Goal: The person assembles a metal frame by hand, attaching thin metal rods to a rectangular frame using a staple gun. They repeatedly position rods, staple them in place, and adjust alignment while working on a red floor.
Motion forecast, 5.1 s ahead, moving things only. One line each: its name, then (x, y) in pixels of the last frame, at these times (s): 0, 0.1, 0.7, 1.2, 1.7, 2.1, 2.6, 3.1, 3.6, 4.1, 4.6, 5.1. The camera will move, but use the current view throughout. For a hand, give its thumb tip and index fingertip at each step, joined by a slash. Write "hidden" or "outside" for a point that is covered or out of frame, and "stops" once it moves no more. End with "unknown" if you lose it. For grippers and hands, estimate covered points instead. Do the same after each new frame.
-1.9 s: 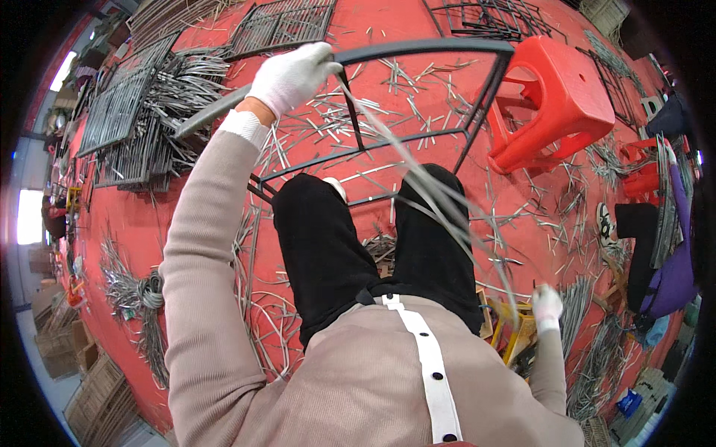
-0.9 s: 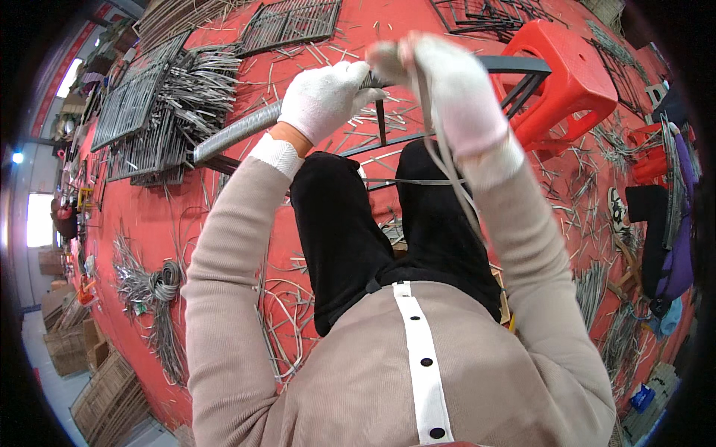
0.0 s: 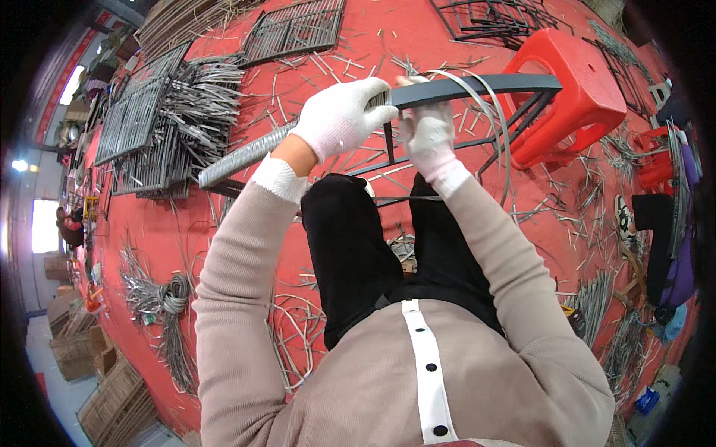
dark metal frame, partly wrapped: (396, 97) (396, 93) (406, 93) (389, 50) (404, 81) (412, 101) (419, 84) (429, 96) (438, 101) (418, 72) (420, 58) (430, 99)
gray plastic rattan strips: (481, 95) (483, 93) (423, 53) (449, 128) (416, 105) (418, 76) (447, 64) (464, 94) (430, 82) (441, 122) (482, 181) (445, 127)
left hand: (394, 113)/(382, 98) (391, 106)/(379, 94) (406, 107)/(396, 86) (388, 58)/(374, 39) (403, 95)/(388, 81) (414, 118)/(406, 83) (418, 104)/(402, 93) (420, 115)/(418, 91) (432, 126)/(433, 90) (417, 86)/(408, 74) (414, 71)/(403, 58) (433, 112)/(423, 91)
right hand: (403, 105)/(407, 100) (394, 110)/(400, 108) (424, 73)/(423, 70) (500, 205)/(496, 223) (423, 118)/(426, 106) (406, 45)/(400, 61) (417, 112)/(430, 93) (417, 111)/(417, 105) (416, 37)/(419, 51) (459, 156)/(451, 142) (544, 280)/(549, 278) (454, 129)/(439, 144)

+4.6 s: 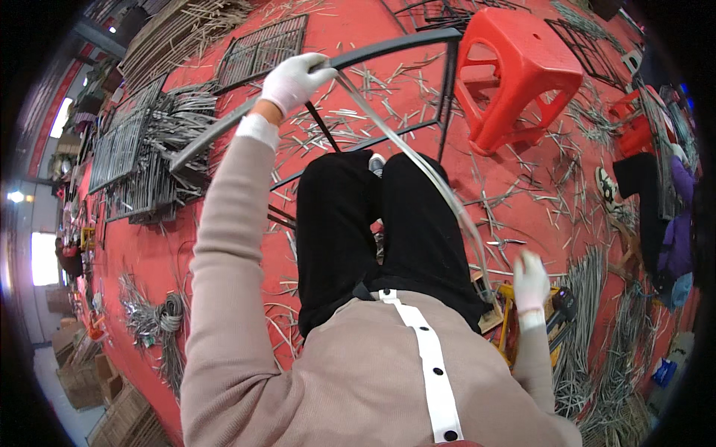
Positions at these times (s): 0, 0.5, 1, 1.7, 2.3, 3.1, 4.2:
dark metal frame, partly wrapped: (340, 60) (343, 93) (315, 101) (319, 96) (320, 99) (288, 134) (282, 116)
gray plastic rattan strips: (420, 162) (356, 114) (401, 67) (360, 52) (422, 156) (351, 88) (380, 48)
left hand: (334, 73)/(327, 64) (347, 104)/(335, 88) (359, 100)/(348, 84) (366, 93)/(360, 70) (367, 95)/(363, 81) (354, 117)/(342, 95) (367, 94)/(351, 79)
right hand: (512, 257)/(519, 254) (360, 113)/(351, 130) (378, 78)/(377, 76) (370, 37)/(374, 37) (468, 223)/(471, 238) (338, 57)/(338, 74) (379, 57)/(381, 52)

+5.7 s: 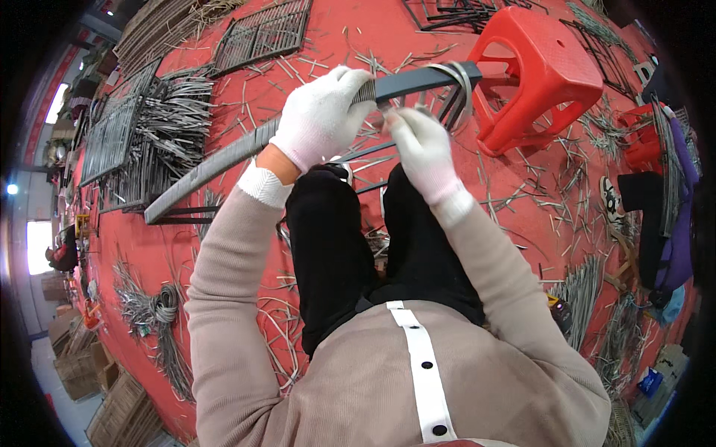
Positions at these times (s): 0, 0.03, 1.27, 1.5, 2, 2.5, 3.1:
dark metal frame, partly wrapped: (280, 126) (275, 129) (290, 130) (297, 123) (295, 121) (305, 124) (289, 139)
gray plastic rattan strips: (459, 80) (458, 80) (400, 79) (397, 58) (475, 83) (408, 52) (462, 76)
left hand: (370, 104)/(370, 82) (368, 105)/(369, 83) (394, 110)/(391, 78) (403, 101)/(397, 73) (404, 100)/(404, 74) (419, 106)/(412, 71) (417, 118)/(412, 82)
right hand: (389, 114)/(379, 119) (394, 113)/(382, 120) (401, 48)/(395, 62) (406, 25)/(417, 28) (408, 104)/(403, 104) (403, 26)/(415, 35) (411, 109)/(408, 91)

